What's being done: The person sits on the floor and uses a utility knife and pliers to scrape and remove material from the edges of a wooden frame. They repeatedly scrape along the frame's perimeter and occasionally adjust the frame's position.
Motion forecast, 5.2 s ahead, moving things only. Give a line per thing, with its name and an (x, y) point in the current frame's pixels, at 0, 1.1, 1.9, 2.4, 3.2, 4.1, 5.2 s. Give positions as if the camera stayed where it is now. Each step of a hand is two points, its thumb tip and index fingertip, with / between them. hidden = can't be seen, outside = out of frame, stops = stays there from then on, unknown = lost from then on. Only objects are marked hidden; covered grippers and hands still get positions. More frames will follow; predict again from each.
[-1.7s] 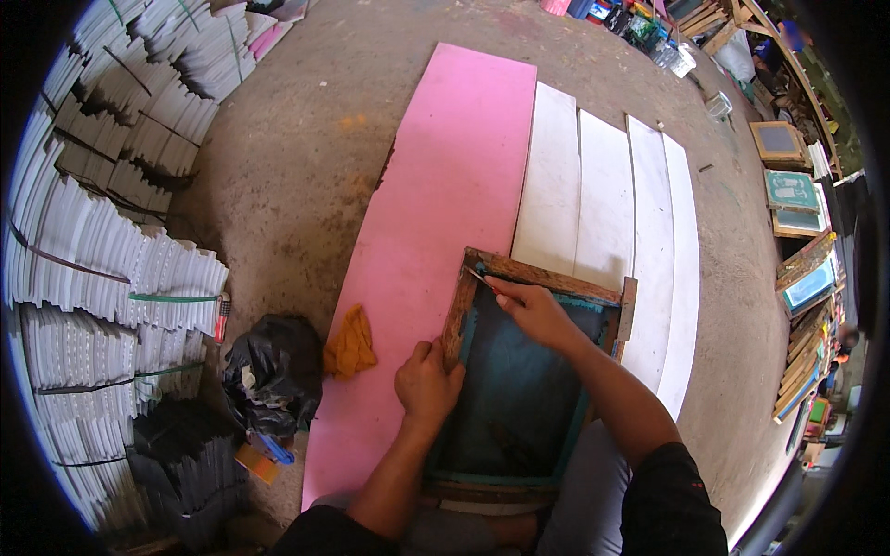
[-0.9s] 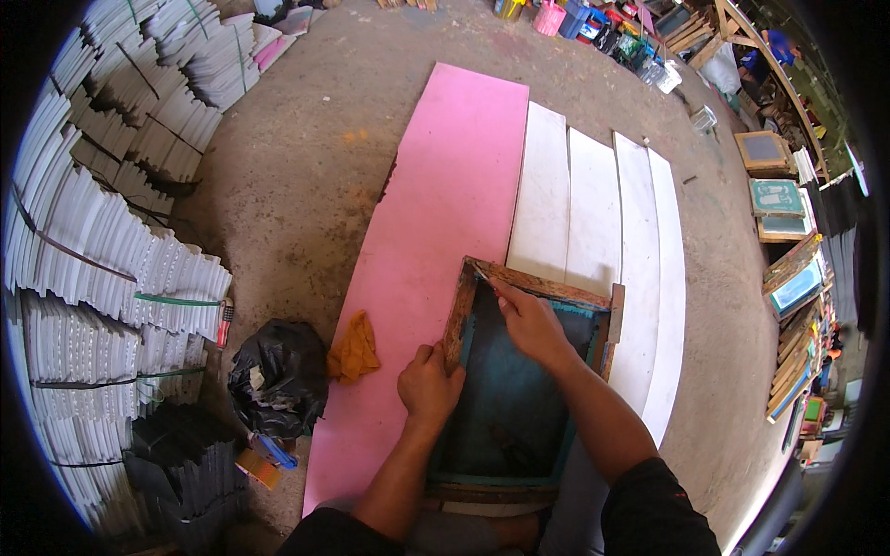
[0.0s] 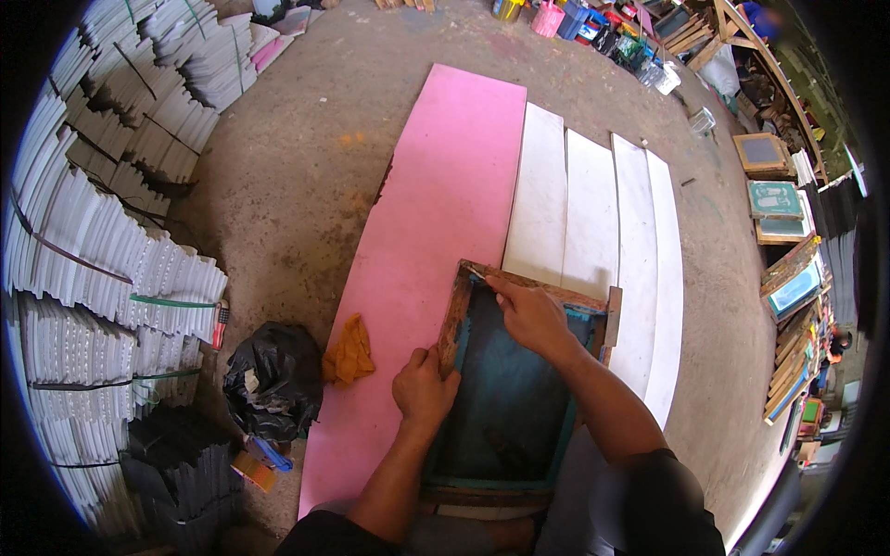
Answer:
utility knife: (485, 281) (478, 281) (478, 276) (487, 288) (474, 287) (484, 288) (584, 356)
left hand: (453, 374)/(437, 351) (451, 373)/(435, 353) (450, 373)/(432, 348) (453, 373)/(434, 348) (452, 372)/(438, 348) (458, 370)/(444, 350) (426, 407)/(409, 397)
right hand: (503, 297)/(493, 280) (498, 304)/(489, 280) (495, 295)/(489, 272) (494, 297)/(484, 276) (479, 306)/(479, 284) (491, 307)/(492, 287) (565, 413)/(574, 409)

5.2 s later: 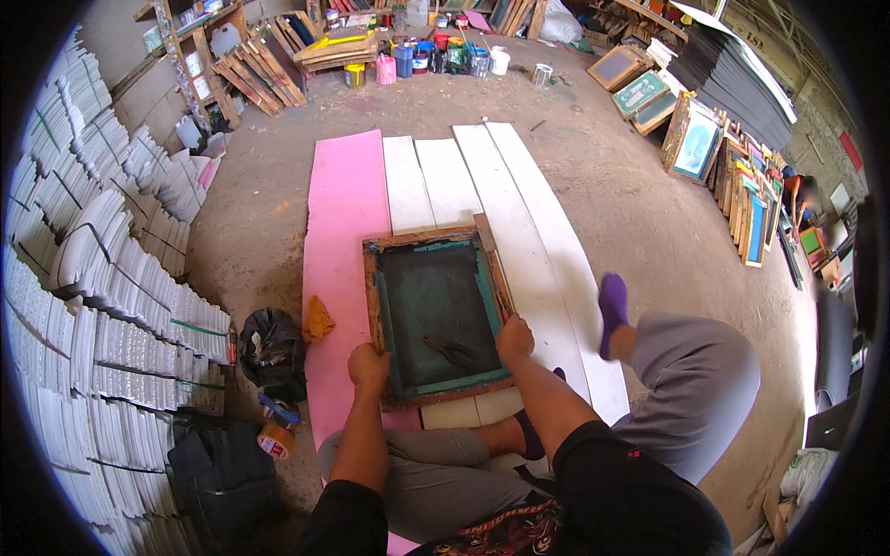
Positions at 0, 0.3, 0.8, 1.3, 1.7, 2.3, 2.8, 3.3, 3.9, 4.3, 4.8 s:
wooden screen-printing frame: (437, 313) (446, 298) (449, 307) (457, 308) (458, 308) (443, 297) stops
utility knife: (489, 274) (515, 279) hidden hidden hidden (377, 323) (374, 321) (368, 320) (374, 322) (368, 319) (375, 322)
left hand: (388, 355)/(375, 355) (415, 353)/(399, 356) (450, 373)/(436, 383) (470, 383)/(453, 385) (357, 325)/(352, 316) (362, 332)/(361, 317) stops
right hand: (504, 325)/(512, 321) (516, 290)/(520, 286) (517, 280)/(516, 267) (518, 268)/(516, 254) (509, 271)/(510, 252) (395, 340)/(386, 324) (391, 337)/(383, 320) (373, 336)/(378, 332) (384, 344)/(381, 324) (371, 326)/(371, 318) (394, 337)/(386, 324)

